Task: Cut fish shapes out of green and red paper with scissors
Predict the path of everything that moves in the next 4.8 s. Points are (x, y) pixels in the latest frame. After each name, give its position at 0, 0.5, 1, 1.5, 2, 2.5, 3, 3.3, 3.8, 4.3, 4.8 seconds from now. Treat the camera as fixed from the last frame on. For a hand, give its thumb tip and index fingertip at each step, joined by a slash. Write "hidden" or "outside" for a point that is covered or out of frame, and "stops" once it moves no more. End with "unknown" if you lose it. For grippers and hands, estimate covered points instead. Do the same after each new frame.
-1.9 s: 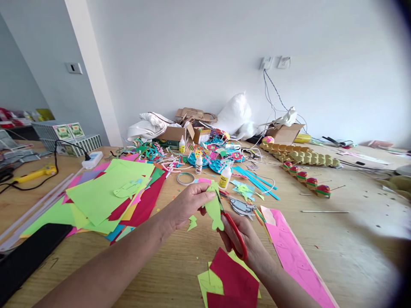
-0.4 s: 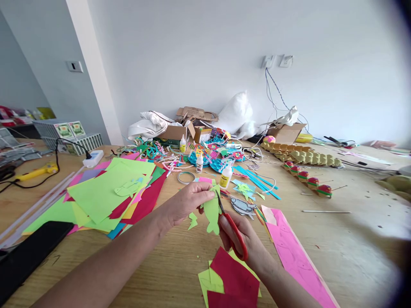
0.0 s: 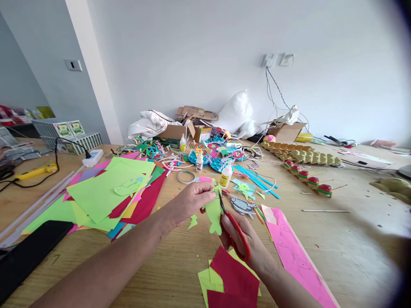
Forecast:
red-handled scissors: (234, 229) (234, 229) (232, 229) (234, 229) (234, 229) (232, 231) (231, 234) (231, 233) (229, 235) (227, 236) (226, 238)
green paper fish: (214, 211) (212, 211) (210, 212) (211, 214) (208, 215) (201, 217) (194, 220) (194, 218) (191, 220) (186, 221) (183, 220)
left hand: (220, 193)/(215, 202) (219, 194)/(217, 203) (218, 194)/(214, 202) (219, 196)/(215, 205) (218, 197)/(210, 205) (215, 199)/(204, 203) (211, 204)/(201, 207) (211, 202)/(205, 206) (210, 206)/(203, 211) (208, 208)/(197, 214) (203, 210)/(194, 216)
right hand: (219, 214)/(224, 238) (219, 214)/(220, 234) (217, 214)/(219, 234) (218, 214)/(220, 235) (218, 216)/(220, 238) (216, 218)/(222, 240) (214, 222)/(220, 242) (213, 222)/(219, 242) (212, 224)/(218, 241) (210, 227)/(221, 245) (209, 228)/(223, 247)

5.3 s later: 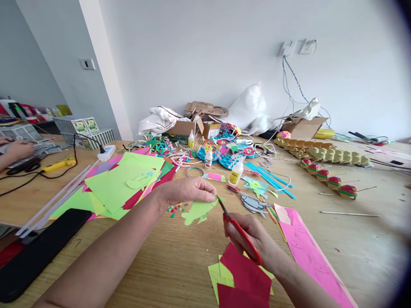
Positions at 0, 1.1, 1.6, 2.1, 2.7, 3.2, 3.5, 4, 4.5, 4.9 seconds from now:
red-handled scissors: (240, 232) (236, 238) (236, 239) (233, 257) (226, 257) (243, 222) (246, 217) (218, 272) (191, 293) (185, 297)
green paper fish: (198, 210) (188, 215) (184, 216) (167, 173) (138, 179) stops
small jagged green paper scrap: (202, 215) (202, 215) (202, 215) (202, 215) (202, 215) (202, 215) (202, 215) (202, 215) (205, 217) (209, 209)
thin green paper offcut strip: hidden hidden (214, 210) (204, 237) (199, 232) (208, 240) stops
left hand: (219, 201)/(203, 203) (211, 210)/(197, 210) (206, 212)/(192, 210) (182, 164)/(183, 163) (150, 175)/(151, 172) (177, 196)/(182, 197) (196, 232)/(203, 228) (200, 211)/(205, 212) (200, 214)/(203, 216) (203, 208)/(202, 210)
right hand: (222, 223)/(233, 241) (218, 230)/(235, 247) (218, 233)/(237, 249) (215, 248)/(231, 263) (214, 250)/(223, 266) (228, 210)/(235, 230) (233, 204)/(237, 222) (216, 267)/(220, 273) (197, 306)/(201, 299) (193, 288)/(199, 285)

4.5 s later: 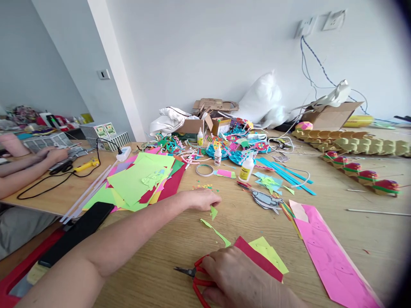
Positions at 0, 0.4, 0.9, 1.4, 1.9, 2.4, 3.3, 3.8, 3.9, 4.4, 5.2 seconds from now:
small jagged green paper scrap: (214, 212) (218, 205) (227, 212) (273, 183) hidden hidden hidden hidden hidden hidden hidden
thin green paper offcut strip: (216, 233) (216, 233) (216, 233) (216, 233) (221, 237) (226, 219) (226, 208) (224, 213) (224, 215) (225, 214) (266, 181)
left hand: (210, 209)/(213, 211) (212, 203)/(212, 205) (231, 216)/(231, 216) (212, 201)/(211, 206) (203, 224)/(208, 229) (212, 215)/(213, 215) (228, 209)/(223, 207) (227, 206)/(229, 207) (230, 214)/(231, 208) (227, 214)/(231, 203) (225, 232)/(235, 238)
right hand: (207, 290)/(210, 285) (202, 274)/(208, 273) (229, 213)/(229, 222) (268, 180)/(269, 179) (271, 186)/(269, 190) (225, 214)/(227, 223) (229, 206)/(224, 212) (233, 213)/(224, 215) (232, 213)/(224, 215) (229, 206)/(226, 214) (264, 172)/(264, 169)

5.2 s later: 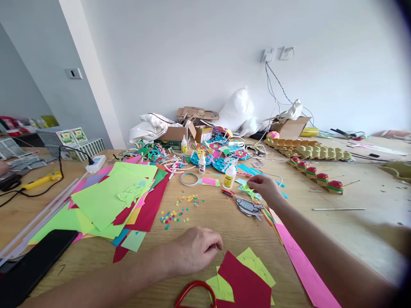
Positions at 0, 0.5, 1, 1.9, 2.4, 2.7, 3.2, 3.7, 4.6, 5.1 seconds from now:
red-handled scissors: (195, 296) (195, 296) (195, 296) (195, 296) (195, 296) (195, 296) (195, 296) outside (241, 194) (240, 188)
red paper piece: (245, 279) (245, 279) (245, 279) (242, 282) (260, 217) (235, 225) (222, 218) (205, 201) (192, 167) (201, 179)
thin green paper offcut strip: (248, 188) (241, 183) hidden hidden hidden hidden hidden hidden hidden hidden
left hand: (213, 249)/(223, 254) (210, 259)/(215, 264) (206, 260)/(212, 262) (211, 273)/(217, 275) (206, 227)/(207, 230) (228, 234)/(228, 229) (221, 228)/(218, 226) (208, 208)/(204, 205) (193, 173)/(190, 174) (203, 184)/(204, 184)
right hand: (245, 179)/(245, 176) (242, 179)/(242, 175) (258, 277)/(247, 271) (261, 296)/(256, 286) (257, 230)/(254, 228) (234, 233)/(233, 241) (230, 227)/(241, 242) outside (226, 187)/(229, 187) (218, 185)/(224, 184)

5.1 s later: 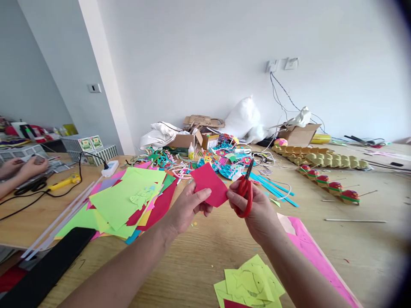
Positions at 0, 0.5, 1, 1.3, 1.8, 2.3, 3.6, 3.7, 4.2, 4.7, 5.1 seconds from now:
red-handled scissors: (245, 192) (243, 203) (246, 215) (246, 219) (233, 246) (234, 247) (235, 247) (235, 246) (237, 247) stops
red paper piece: (209, 185) (211, 195) (210, 196) (211, 198) (200, 191) (203, 195) (204, 195) stops
left hand: (212, 189)/(212, 189) (222, 202)/(216, 205) (223, 203)/(216, 213) (225, 206)/(216, 222) (215, 196)/(211, 215) (218, 200)/(217, 211) (219, 200)/(220, 214) (218, 200)/(220, 215) (220, 200)/(223, 215) (221, 200)/(220, 212) (222, 203)/(221, 216)
right hand: (225, 190)/(231, 190) (228, 200)/(231, 200) (227, 209)/(233, 210) (229, 210)/(232, 218) (218, 228)/(219, 247) (219, 226)/(215, 246) (221, 223)/(218, 247) stops

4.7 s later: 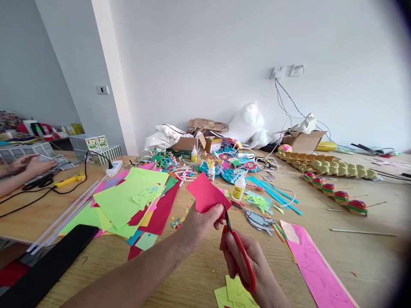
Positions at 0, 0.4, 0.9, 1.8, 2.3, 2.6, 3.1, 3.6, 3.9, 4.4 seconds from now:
red paper piece: (208, 194) (210, 195) (210, 196) (210, 195) (210, 195) (210, 194) (210, 196) (211, 197) (214, 200) (215, 201)
left hand: (224, 203)/(223, 216) (226, 206)/(224, 219) (225, 205)/(224, 218) (223, 205)/(223, 217) (222, 207)/(223, 216) (222, 206)/(222, 216) (224, 209)/(223, 219) (220, 200)/(217, 203) (224, 205)/(224, 218) (224, 207)/(223, 219)

